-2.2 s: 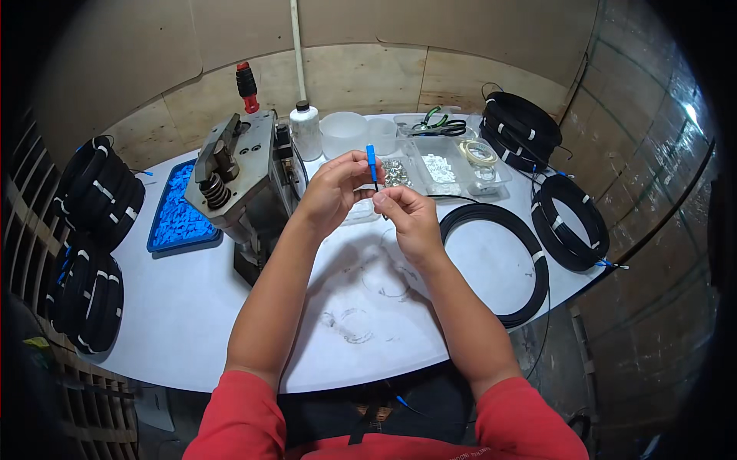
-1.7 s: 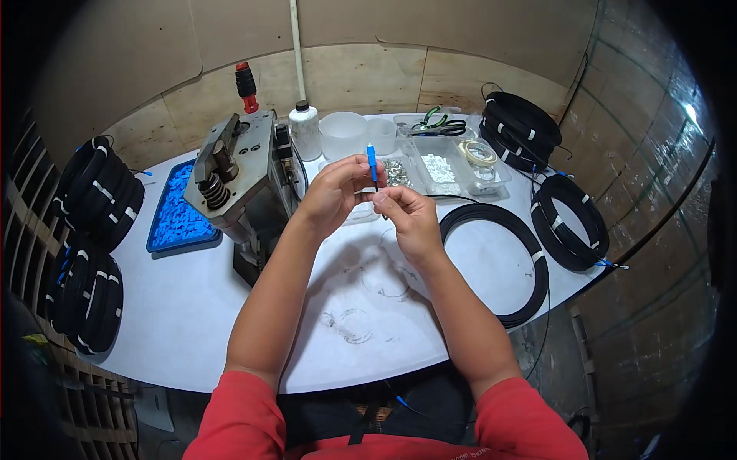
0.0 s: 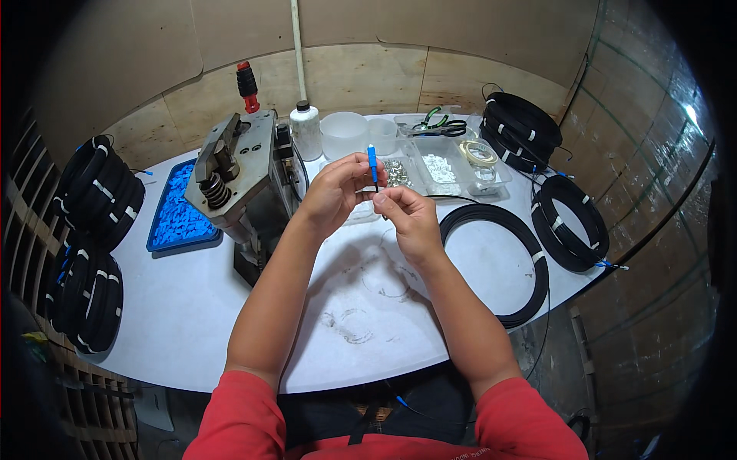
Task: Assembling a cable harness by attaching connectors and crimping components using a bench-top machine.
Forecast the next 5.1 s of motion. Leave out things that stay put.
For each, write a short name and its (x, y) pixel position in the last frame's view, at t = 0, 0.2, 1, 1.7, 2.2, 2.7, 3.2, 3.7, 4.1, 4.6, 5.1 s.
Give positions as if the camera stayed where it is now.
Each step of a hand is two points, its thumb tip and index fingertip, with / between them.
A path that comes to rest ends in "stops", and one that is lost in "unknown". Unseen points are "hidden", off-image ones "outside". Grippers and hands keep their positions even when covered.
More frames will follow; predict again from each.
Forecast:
left hand: (363, 163)/(376, 165) (361, 162)/(375, 165) (373, 165)/(381, 168) (383, 167)/(390, 168) (371, 163)/(389, 163) (369, 165)/(385, 166) (369, 163)/(383, 164) (370, 164)/(384, 166) (366, 160)/(379, 161) (355, 199)/(351, 196) (349, 207)/(344, 202)

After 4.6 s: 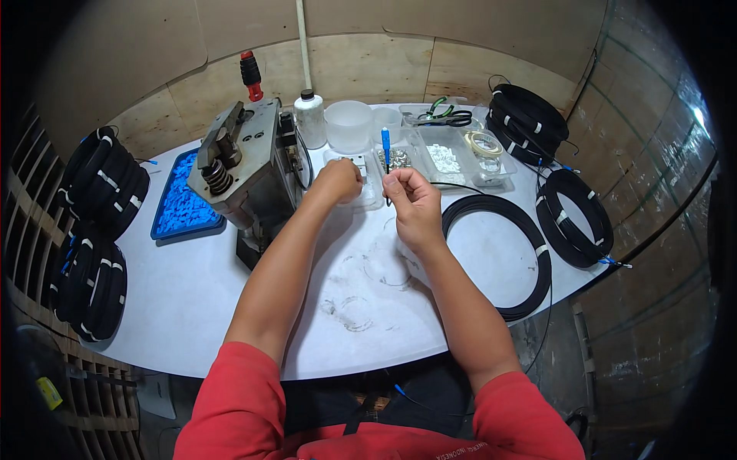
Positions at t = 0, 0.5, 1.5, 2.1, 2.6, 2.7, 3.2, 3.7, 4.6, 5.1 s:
blue cable connector: (386, 143) (384, 146) (377, 157) (379, 162) (380, 161) (380, 161) (382, 161) (380, 162) (386, 154) (388, 154)
left hand: (360, 188)/(357, 184) (355, 196)/(350, 191) (364, 136)/(363, 126) (363, 134)/(363, 127) (366, 136)/(363, 129) (366, 137)/(364, 129) (369, 137)/(366, 129) (371, 139)/(369, 132) (391, 166)/(381, 132) (392, 169)/(383, 136)

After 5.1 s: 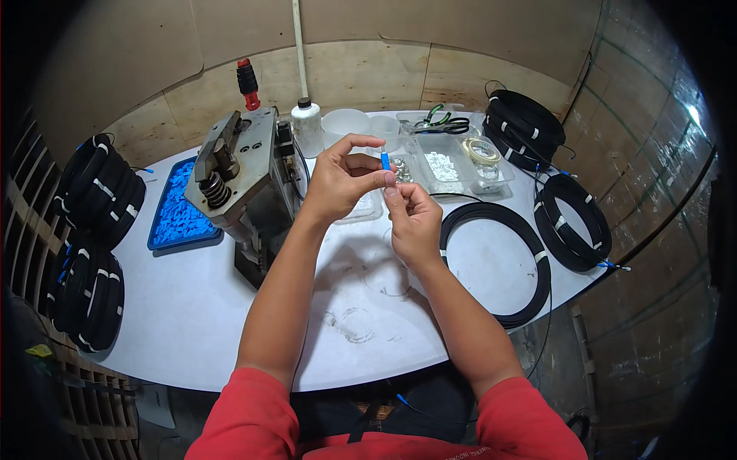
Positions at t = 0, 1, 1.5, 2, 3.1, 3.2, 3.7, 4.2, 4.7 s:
left hand: (391, 178)/(381, 144) (383, 170)/(382, 140) (378, 169)/(379, 143) (379, 170)/(380, 141) (387, 168)/(380, 145) (387, 169)/(381, 146) (381, 167)/(378, 143) stops

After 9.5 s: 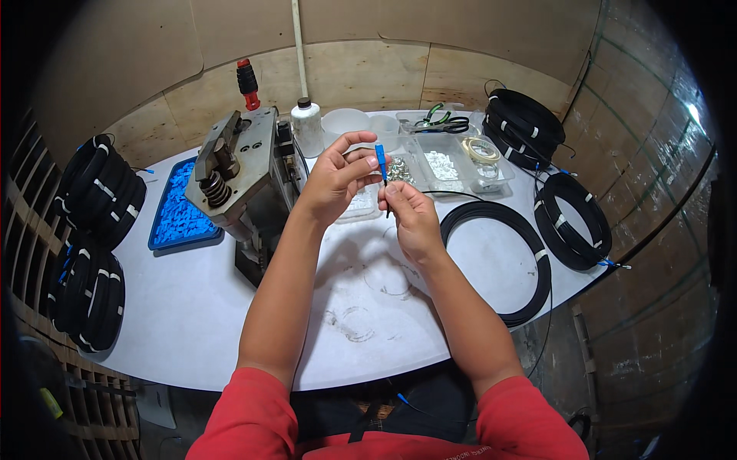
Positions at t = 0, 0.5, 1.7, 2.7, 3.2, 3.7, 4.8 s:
blue cable connector: (381, 160) (380, 154) (382, 154) (411, 177) (526, 289) (528, 298) hidden
left hand: (373, 162)/(374, 137) (382, 160)/(374, 139) (381, 164)/(376, 138) (383, 160)/(386, 146) (459, 290)/(454, 276) (461, 318)/(456, 289) (481, 253)/(481, 247)
right hand: (388, 186)/(376, 197) (379, 191)/(377, 189) (383, 187)/(380, 190) (396, 206)/(399, 197) (491, 290)/(482, 288) (512, 299)/(516, 310) (509, 277)/(518, 260)

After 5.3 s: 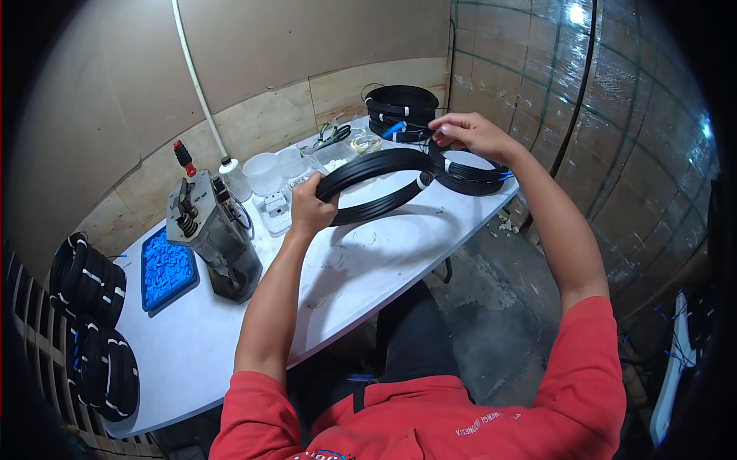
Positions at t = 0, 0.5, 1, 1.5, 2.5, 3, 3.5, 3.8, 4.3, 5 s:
blue cable connector: (394, 129) (352, 111) (361, 112) (406, 121) hidden hidden hidden hidden hidden hidden
black cable coil with white tape: (374, 186) (388, 181) (400, 186) (398, 194) (400, 191) (391, 223) (391, 246) stops
left hand: (337, 189)/(329, 186) (340, 179)/(335, 189) (346, 186)/(349, 187) (359, 175)/(351, 182) (383, 186)/(357, 154) (353, 185)/(346, 163) (354, 219)/(343, 212) (357, 215)/(341, 207) stops
right hand: (438, 136)/(428, 130) (427, 153)/(430, 140) (441, 154)/(443, 124) (438, 155)/(435, 120) (429, 159)/(414, 131) (405, 172)/(394, 156) (392, 206)/(395, 195) (390, 205)/(395, 195) (391, 204)/(392, 193) (384, 203)/(389, 194)

